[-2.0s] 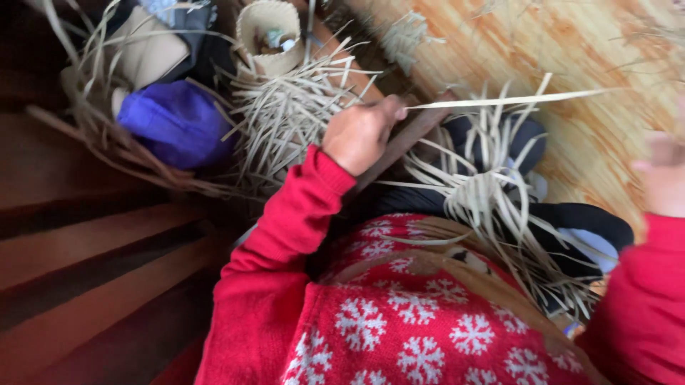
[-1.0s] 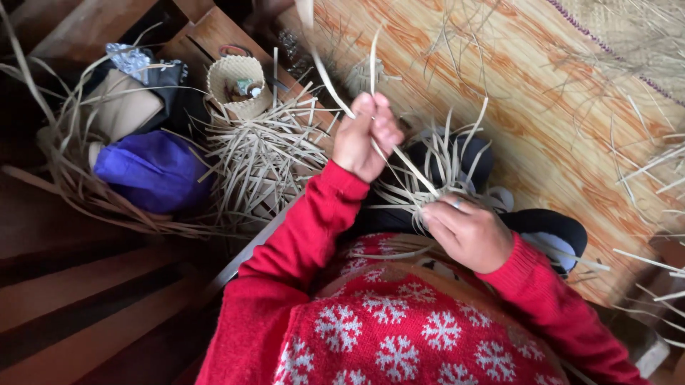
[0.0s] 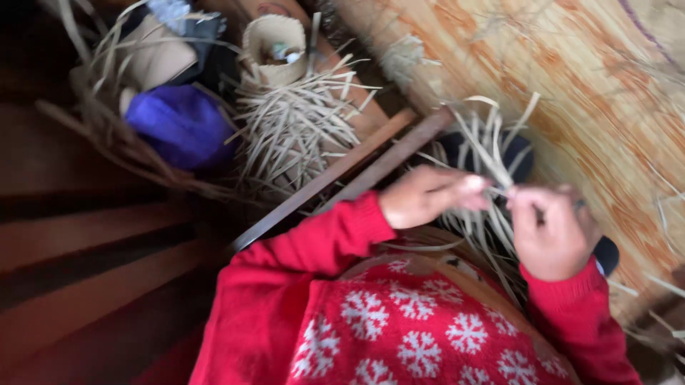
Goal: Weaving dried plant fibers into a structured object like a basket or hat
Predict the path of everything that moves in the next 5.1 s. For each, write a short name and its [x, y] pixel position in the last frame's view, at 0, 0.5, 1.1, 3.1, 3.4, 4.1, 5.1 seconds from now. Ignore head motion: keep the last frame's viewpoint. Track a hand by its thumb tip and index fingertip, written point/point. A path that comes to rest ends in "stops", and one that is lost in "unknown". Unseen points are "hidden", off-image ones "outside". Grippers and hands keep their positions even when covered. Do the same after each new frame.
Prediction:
dried fiber strip: hidden hidden hidden hidden [116, 146] [101, 47] [13, 58]
right hand: [511, 191]/[517, 199] [485, 227]/[480, 219] [555, 248]/[550, 242] [561, 251]/[553, 246] [554, 250]/[548, 244] [548, 258]/[544, 249] [551, 260]/[546, 253]

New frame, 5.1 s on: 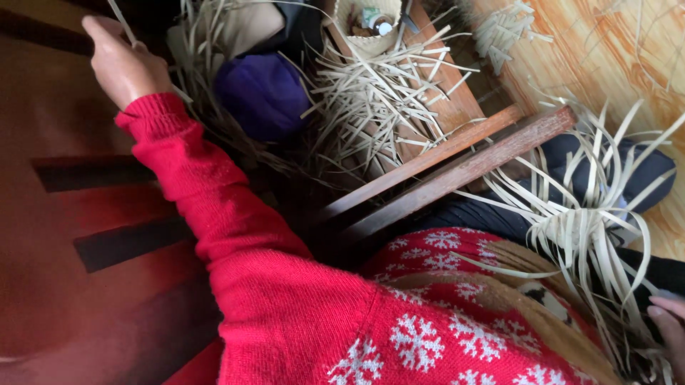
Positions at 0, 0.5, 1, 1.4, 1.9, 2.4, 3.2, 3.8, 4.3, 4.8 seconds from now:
dried fiber strip: [124, 26] [187, 13] [270, 114] [660, 260] [658, 162] [624, 137] [650, 173] outside [588, 157] outside
small metal blade: [658, 292] [676, 302] outside hidden hidden hidden hidden hidden hidden hidden
left hand: [134, 52]/[115, 31] [215, 50]/[196, 51] outside [579, 295]/[550, 286] [232, 55]/[238, 43] outside outside outside/[684, 236] outside [536, 43]/[561, 10]
right hand: [657, 308]/[651, 297] [645, 303]/[643, 288] [658, 295]/[651, 276] [577, 280]/[588, 256] outside [671, 230]/[653, 224] outside outside outside outside

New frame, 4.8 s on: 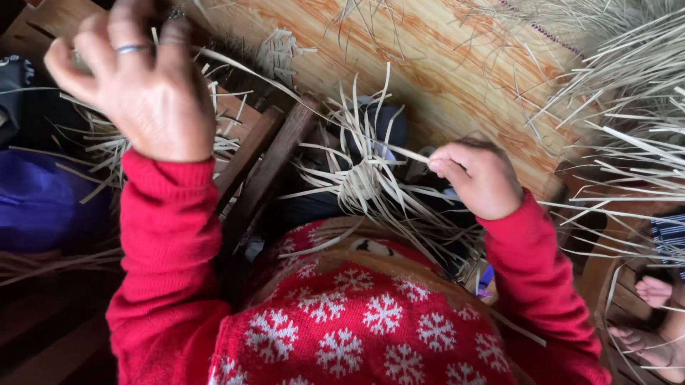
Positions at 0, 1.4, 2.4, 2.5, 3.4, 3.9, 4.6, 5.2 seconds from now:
dried fiber strip: [401, 151] [366, 152] [358, 167] [357, 167] [353, 163] [354, 163] [371, 163] [380, 184]
left hand: [200, 65]/[193, 36] [241, 52]/[190, 24] [329, 209]/[325, 219] [329, 215]/[335, 228] [156, 89]/[148, 81] [342, 171]/[342, 164] [352, 172]/[353, 166] [351, 179]/[356, 173]
right hand: [437, 159]/[435, 167] [437, 166]/[420, 166] [371, 161]/[374, 161] [370, 161]/[373, 161] [381, 163]/[384, 172] [366, 165]/[364, 151] [385, 159]/[384, 153] [355, 166]/[356, 167]

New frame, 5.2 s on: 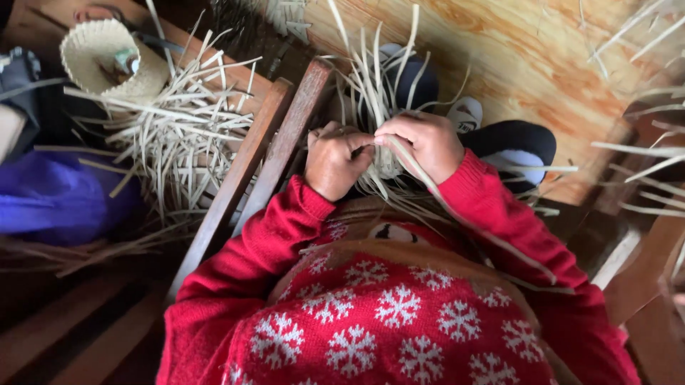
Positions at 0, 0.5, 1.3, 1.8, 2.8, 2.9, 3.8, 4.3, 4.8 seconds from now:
partly woven fiber basket: [385, 158] [384, 142] [378, 162] [385, 160] [385, 147] [379, 148] [368, 148] [376, 147] [378, 145]
dried fiber strip: [405, 155] [388, 199] [434, 119] [368, 106] [419, 165] [416, 162] [392, 157] [370, 55] hidden
left hand: [372, 150]/[377, 143] [368, 146]/[373, 137] [371, 144]/[371, 143] [391, 128]/[378, 143] [368, 133]/[365, 136] [365, 133]/[363, 136] [377, 159]/[373, 149] [388, 174]/[392, 160] [387, 158]/[387, 141]
right hand: [374, 138]/[375, 139] [383, 165]/[380, 164] [457, 152]/[423, 135] [393, 138]/[394, 142] [392, 151]/[411, 136] [387, 169]/[408, 163] [379, 179]/[367, 165] [347, 85]/[346, 97] [437, 114]/[427, 110]

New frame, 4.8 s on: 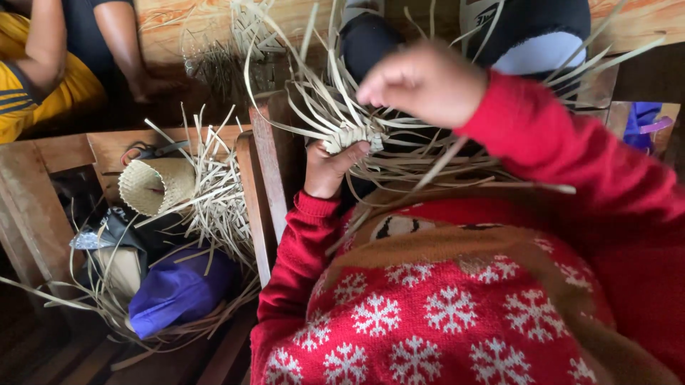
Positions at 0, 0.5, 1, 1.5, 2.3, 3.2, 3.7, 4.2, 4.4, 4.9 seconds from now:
right hand: [374, 88]/[359, 92] [400, 121]/[375, 127] [377, 152]/[363, 158] [398, 124]/[373, 131] [407, 113]/[381, 134] [378, 140]/[367, 141] [377, 141]/[357, 139] [388, 140]/[346, 145] [396, 114]/[369, 114] [367, 125]/[371, 128]

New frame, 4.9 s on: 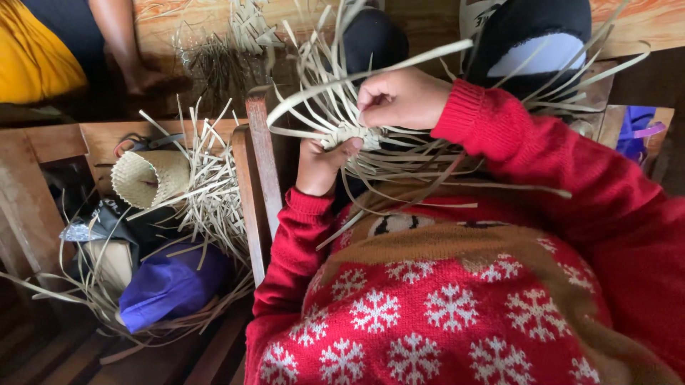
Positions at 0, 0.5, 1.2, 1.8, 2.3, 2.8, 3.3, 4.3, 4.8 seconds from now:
partly woven fiber basket: [353, 136] [350, 144] [366, 134] [366, 138] [364, 141] [362, 143] [363, 144] [358, 147] [357, 156]
left hand: [363, 142]/[357, 119] [369, 134]/[365, 121] [369, 131]/[364, 117] [374, 136]/[368, 121] [370, 132]/[361, 113] [370, 135]/[363, 120] [371, 135]/[364, 118] [345, 174]/[331, 171] [328, 158]/[326, 158]
right hand: [366, 122]/[369, 125] [319, 131]/[325, 138] [382, 117]/[382, 126] [371, 122]/[380, 128] [379, 130]/[379, 137] [377, 124]/[381, 136] [379, 133]/[375, 137] [376, 132]/[365, 118] [377, 142]/[379, 142]

